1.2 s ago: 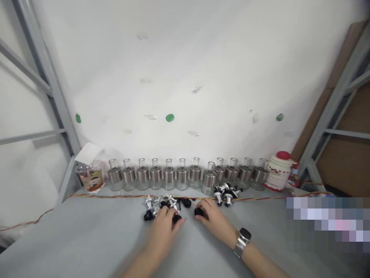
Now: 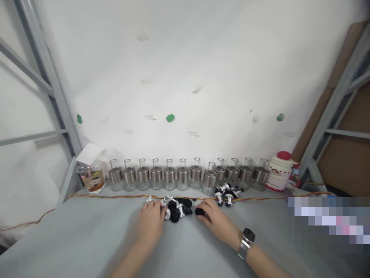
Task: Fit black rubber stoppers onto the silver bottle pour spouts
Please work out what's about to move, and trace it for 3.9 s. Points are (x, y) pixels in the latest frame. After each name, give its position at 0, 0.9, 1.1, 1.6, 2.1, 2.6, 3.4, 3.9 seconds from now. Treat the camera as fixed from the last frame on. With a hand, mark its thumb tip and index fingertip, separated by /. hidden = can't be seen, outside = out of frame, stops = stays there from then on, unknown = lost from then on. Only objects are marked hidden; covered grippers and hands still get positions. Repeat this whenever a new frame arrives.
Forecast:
black rubber stopper: (199, 211) (191, 213) (188, 218) (191, 220) (191, 217) (193, 220) (181, 211) (186, 217)
silver pour spout: (167, 212) (177, 206) (181, 213) (186, 213) (186, 211) (188, 214) (176, 212) (184, 212)
left hand: (164, 208)/(162, 208) (175, 202)/(176, 200) (185, 211)/(184, 208) (194, 225)/(188, 209) (189, 224)/(185, 205) (189, 226)/(190, 207) (187, 214)/(182, 206) (189, 221)/(189, 210)
right hand: (201, 214)/(195, 211) (197, 218)/(190, 209) (193, 225)/(187, 213) (198, 229)/(189, 216) (198, 225)/(191, 213) (198, 226)/(194, 216) (201, 216)/(197, 205) (194, 233)/(187, 217)

